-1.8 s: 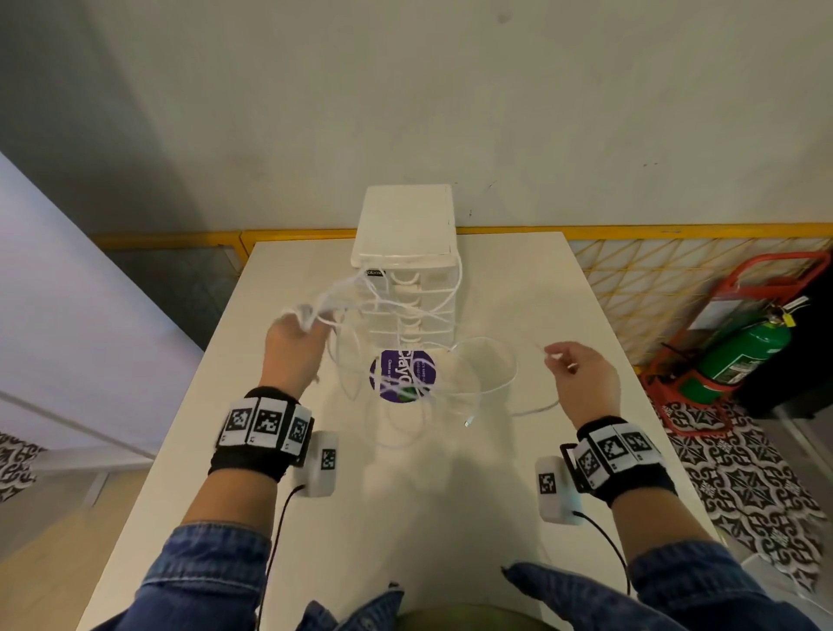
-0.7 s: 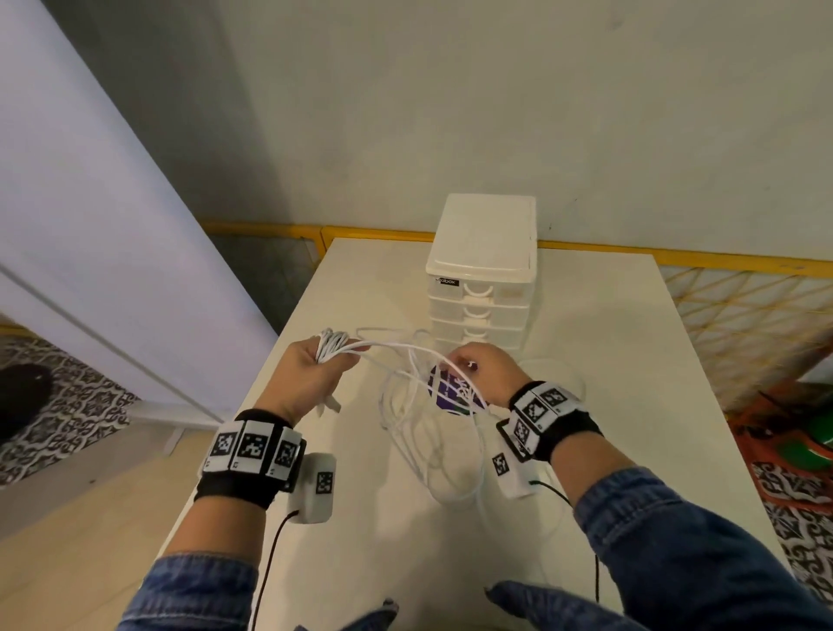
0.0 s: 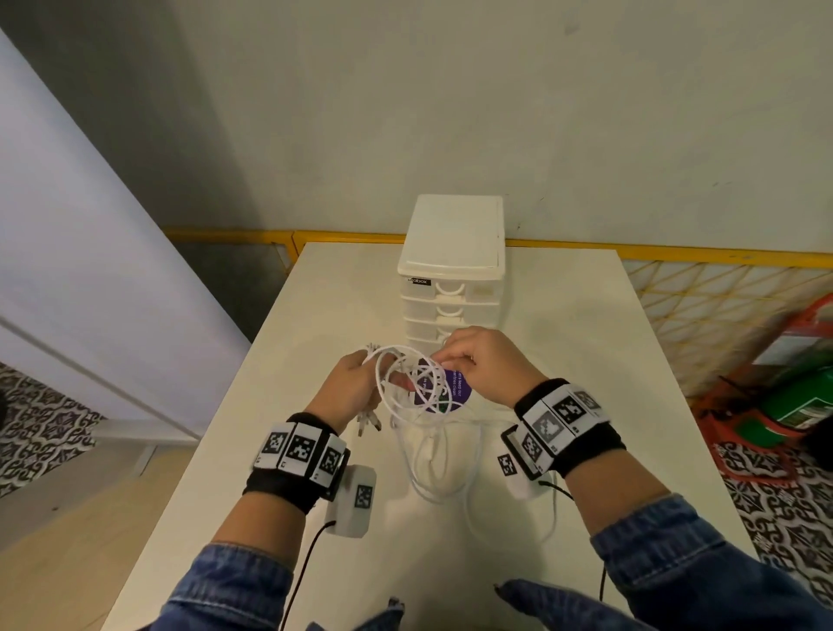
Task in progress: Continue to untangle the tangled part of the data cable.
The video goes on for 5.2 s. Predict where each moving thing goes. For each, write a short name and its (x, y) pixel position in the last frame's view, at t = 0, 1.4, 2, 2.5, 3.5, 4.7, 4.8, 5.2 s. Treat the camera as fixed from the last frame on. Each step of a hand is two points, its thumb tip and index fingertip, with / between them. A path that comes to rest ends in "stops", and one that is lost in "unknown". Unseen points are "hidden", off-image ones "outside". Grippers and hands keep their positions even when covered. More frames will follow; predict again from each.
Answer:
tangled white data cable: (410, 388) (398, 374) (397, 373) (410, 381) (416, 375) (430, 374) (432, 373) (423, 380)
left hand: (397, 352)/(390, 378) (379, 332)/(382, 346) (371, 333)/(374, 337) (403, 346)/(410, 360) (401, 330)/(406, 341) (409, 367)/(396, 361) (416, 370)/(398, 361) (448, 347)/(419, 365)
right hand: (444, 358)/(430, 358) (466, 388)/(461, 383) (545, 406)/(534, 375) (440, 364)/(449, 363) (455, 356)/(452, 346) (543, 348)/(533, 352) (556, 345)/(547, 347) (438, 365)/(442, 315)

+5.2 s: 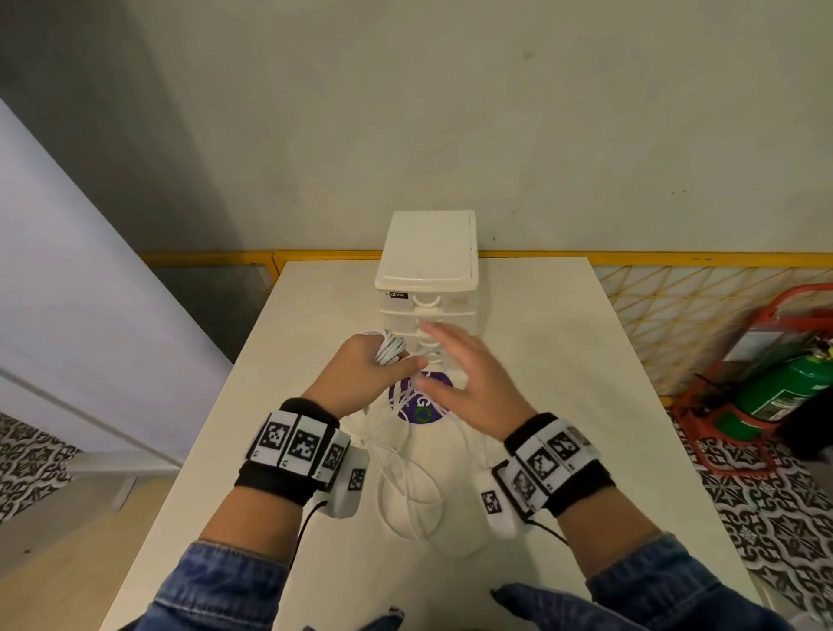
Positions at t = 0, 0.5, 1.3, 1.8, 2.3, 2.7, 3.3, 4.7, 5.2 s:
tangled white data cable: (401, 390) (410, 370) (409, 374) (417, 362) (403, 381) (414, 379) (424, 393) (430, 373) (426, 373)
left hand: (424, 357)/(397, 375) (384, 320)/(370, 340) (410, 377)/(389, 398) (391, 294)/(394, 338) (314, 265)/(342, 280) (437, 327)/(427, 340) (437, 355)/(418, 394) (436, 366)/(420, 375) (418, 358)/(415, 379)
right hand: (416, 375)/(417, 326) (482, 370)/(481, 357) (492, 336)/(494, 339) (447, 388)/(450, 381) (412, 430)/(429, 432) (406, 429)/(416, 416) (439, 392)/(451, 354) (465, 355)/(451, 322) (467, 344)/(456, 317)

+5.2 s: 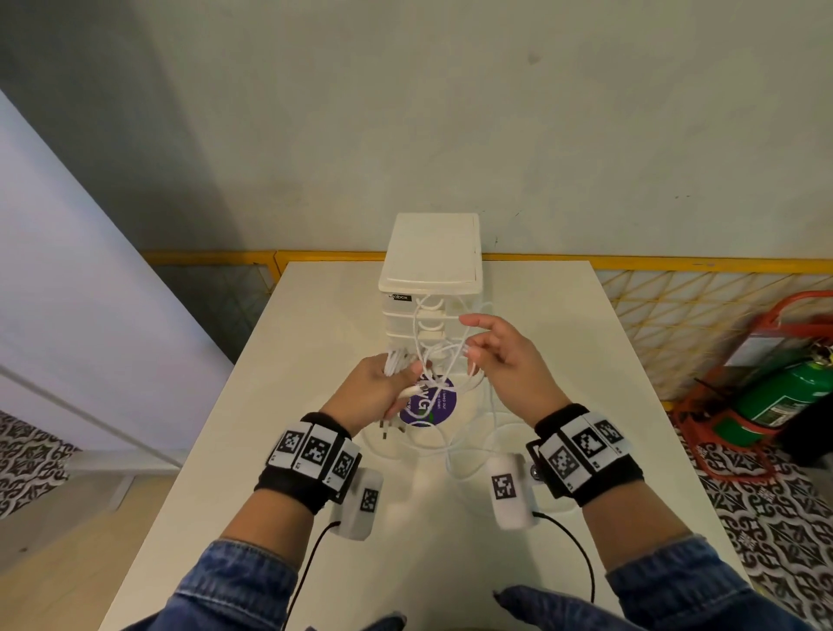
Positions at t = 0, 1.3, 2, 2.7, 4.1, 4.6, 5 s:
tangled white data cable: (429, 377) (427, 391) (430, 388) (416, 381) (409, 373) (401, 401) (399, 430)
left hand: (421, 362)/(418, 382) (427, 368)/(423, 383) (418, 371)/(406, 389) (393, 356)/(386, 373) (328, 340)/(332, 346) (361, 354)/(345, 384) (380, 416)/(363, 440)
right hand: (471, 348)/(461, 321) (452, 408)/(443, 399) (541, 348)/(530, 350) (490, 341)/(473, 352) (565, 387)/(555, 375) (577, 405)/(557, 376) (419, 457)/(422, 452)

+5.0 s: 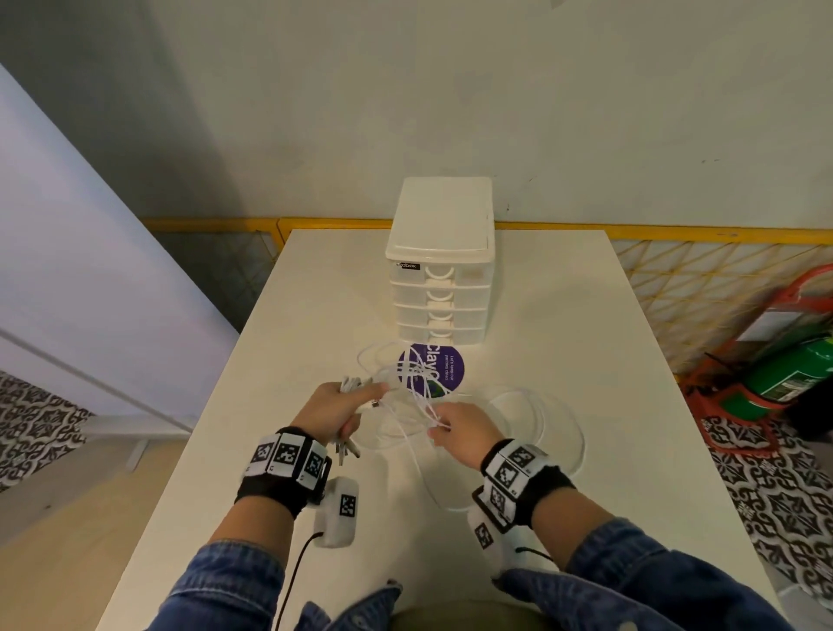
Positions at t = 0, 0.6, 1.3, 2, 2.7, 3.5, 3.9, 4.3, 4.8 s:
tangled white data cable: (406, 401) (416, 386) (425, 385) (381, 374) (414, 375) (399, 364) (399, 363) (361, 361) (406, 363)
left hand: (387, 387)/(370, 410) (372, 360)/(364, 381) (423, 359)/(409, 379) (338, 335)/(330, 362) (404, 342)/(380, 371) (388, 326)/(372, 356) (373, 336)/(359, 366) (259, 322)/(261, 347) (386, 325)/(366, 353)
right hand: (426, 428)/(429, 423) (568, 398)/(568, 376) (454, 373)/(447, 350) (544, 399)/(516, 384) (443, 389)/(453, 396) (477, 353)/(454, 332) (474, 351)/(470, 340) (589, 378)/(585, 379) (429, 375)/(435, 373)

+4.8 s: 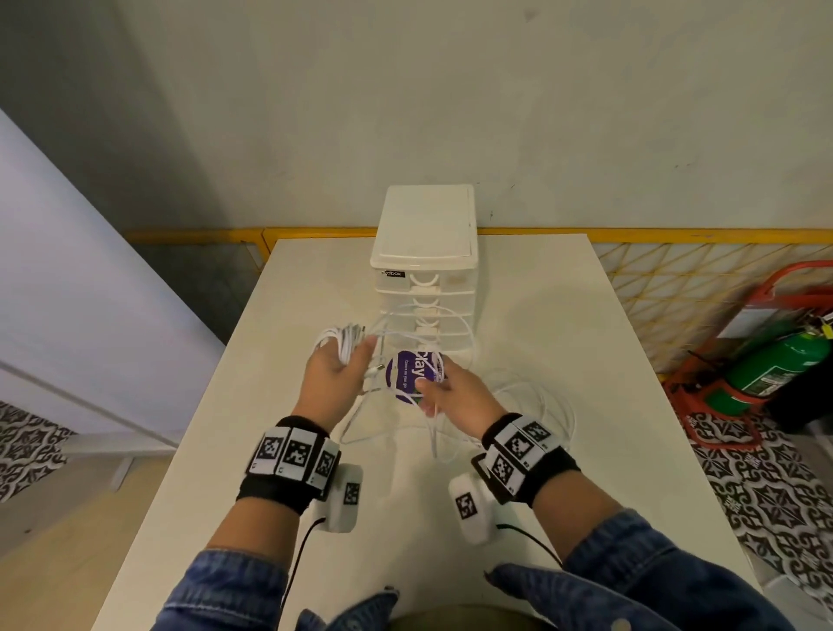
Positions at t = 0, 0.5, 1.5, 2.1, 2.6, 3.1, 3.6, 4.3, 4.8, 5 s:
tangled white data cable: (393, 371) (347, 372) (390, 373) (402, 372) (376, 372) (396, 366) (347, 345) (351, 345) (367, 347) (396, 353)
left hand: (371, 333)/(352, 361) (256, 320)/(256, 345) (351, 330)/(341, 353) (398, 349)/(380, 373) (292, 333)/(294, 364) (383, 333)/(367, 366) (237, 306)/(238, 325) (281, 289)/(288, 314) (335, 295)/(332, 328) (385, 300)/(368, 338)
right hand: (416, 381)/(422, 379) (549, 376)/(540, 381) (526, 349)/(515, 320) (394, 393)/(430, 415) (539, 376)/(538, 382) (425, 373)/(435, 369) (546, 364)/(537, 368) (465, 355)/(458, 337) (513, 359)/(515, 331) (429, 342)/(442, 292)

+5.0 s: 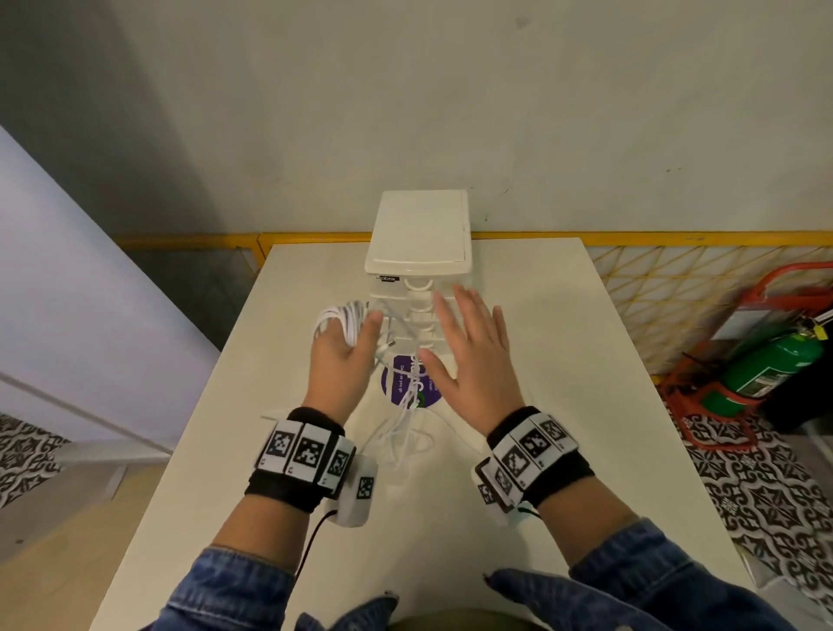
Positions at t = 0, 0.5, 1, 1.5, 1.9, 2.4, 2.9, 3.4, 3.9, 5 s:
tangled white data cable: (391, 358) (407, 354) (321, 361) (371, 351) (398, 352) (399, 357) (406, 360) (395, 370) (391, 365) (411, 365)
left hand: (379, 306)/(362, 344) (402, 319)/(379, 350) (226, 334)/(227, 351) (349, 313)/(345, 340) (404, 343)/(376, 368) (409, 353)/(415, 353) (416, 370)/(399, 376) (400, 358)/(381, 360) (392, 335)/(382, 339) (427, 368)/(417, 362)
right hand: (422, 347)/(436, 297) (449, 364)/(426, 344) (525, 332)/(530, 340) (456, 339)/(454, 323) (495, 324)/(479, 316) (414, 371)/(419, 332) (409, 367)/(416, 354) (524, 331)/(516, 330) (499, 366)/(497, 344) (430, 362)/(430, 353)

